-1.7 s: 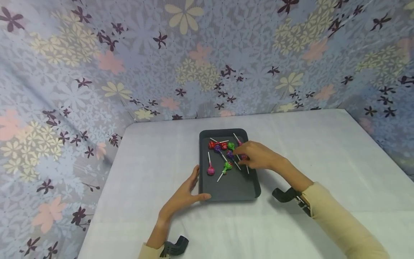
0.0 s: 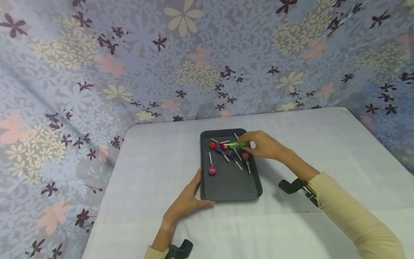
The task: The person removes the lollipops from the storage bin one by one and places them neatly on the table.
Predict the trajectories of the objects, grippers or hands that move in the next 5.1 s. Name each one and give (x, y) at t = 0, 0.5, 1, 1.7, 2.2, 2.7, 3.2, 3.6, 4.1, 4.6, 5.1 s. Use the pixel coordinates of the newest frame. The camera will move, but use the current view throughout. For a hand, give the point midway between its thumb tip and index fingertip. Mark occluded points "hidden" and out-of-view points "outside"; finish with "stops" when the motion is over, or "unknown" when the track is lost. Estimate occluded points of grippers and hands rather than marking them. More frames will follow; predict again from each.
green lollipop: (240, 145) (259, 132) (267, 137) (270, 139) stops
right hand: (245, 147) (263, 133) (272, 138) (276, 138) (276, 139) (273, 137) (248, 141) (223, 157) (215, 164) (214, 166) (219, 165)

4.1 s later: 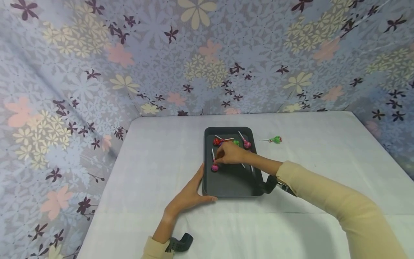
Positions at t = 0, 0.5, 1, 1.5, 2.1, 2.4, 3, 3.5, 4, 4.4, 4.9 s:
pink lollipop: (214, 165) (214, 165) (219, 162) (225, 157) (247, 141) (256, 142) (274, 147) (276, 150) stops
right hand: (219, 161) (217, 163) (223, 162) (227, 156) (251, 143) (260, 143) (279, 148) stops

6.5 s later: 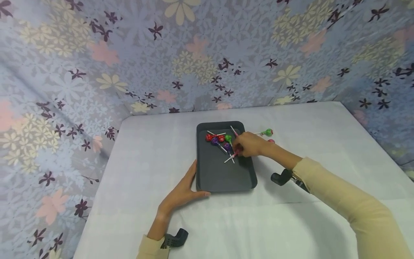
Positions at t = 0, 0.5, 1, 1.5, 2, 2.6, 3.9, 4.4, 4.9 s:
pink lollipop: (235, 155) (233, 154) (235, 149) (246, 145) (259, 146) (271, 153) stops
right hand: (242, 153) (240, 154) (240, 148) (250, 145) (263, 145) (275, 153) (273, 149) (253, 143) (242, 138)

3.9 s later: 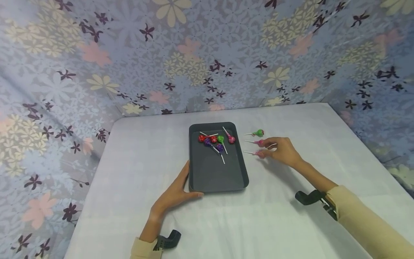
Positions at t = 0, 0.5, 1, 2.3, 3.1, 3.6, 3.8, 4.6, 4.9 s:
pink lollipop: (230, 138) (230, 138) (230, 138) (227, 142) (223, 143) (225, 142) (229, 141) (252, 153) (256, 157)
right hand: (264, 149) (245, 143) (234, 139) (232, 143) (228, 144) (230, 143) (235, 143) (257, 155) (262, 159)

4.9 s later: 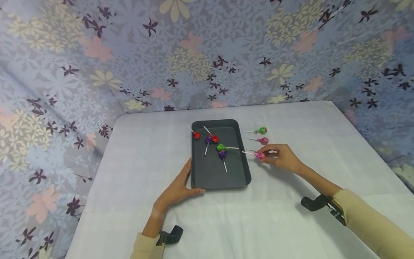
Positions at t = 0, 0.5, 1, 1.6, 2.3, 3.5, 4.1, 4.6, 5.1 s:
pink lollipop: (259, 155) (264, 161) stops
right hand: (264, 157) (269, 163) (270, 163) (270, 161) (273, 161) (271, 157) (250, 149) (230, 150) (227, 153)

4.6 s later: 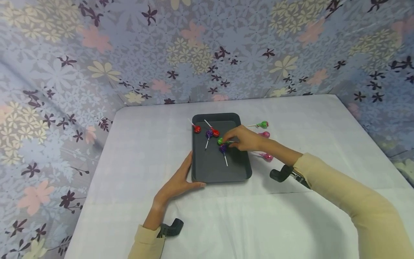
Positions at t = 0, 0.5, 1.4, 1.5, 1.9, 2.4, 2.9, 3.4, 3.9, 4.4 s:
purple lollipop: (223, 150) (224, 150) (223, 152) (223, 152) (227, 147) (244, 133) (265, 124) (280, 121) (285, 125) (285, 126)
right hand: (231, 144) (228, 147) (229, 152) (229, 153) (233, 148) (251, 135) (271, 126) (286, 122) (291, 126) (290, 127)

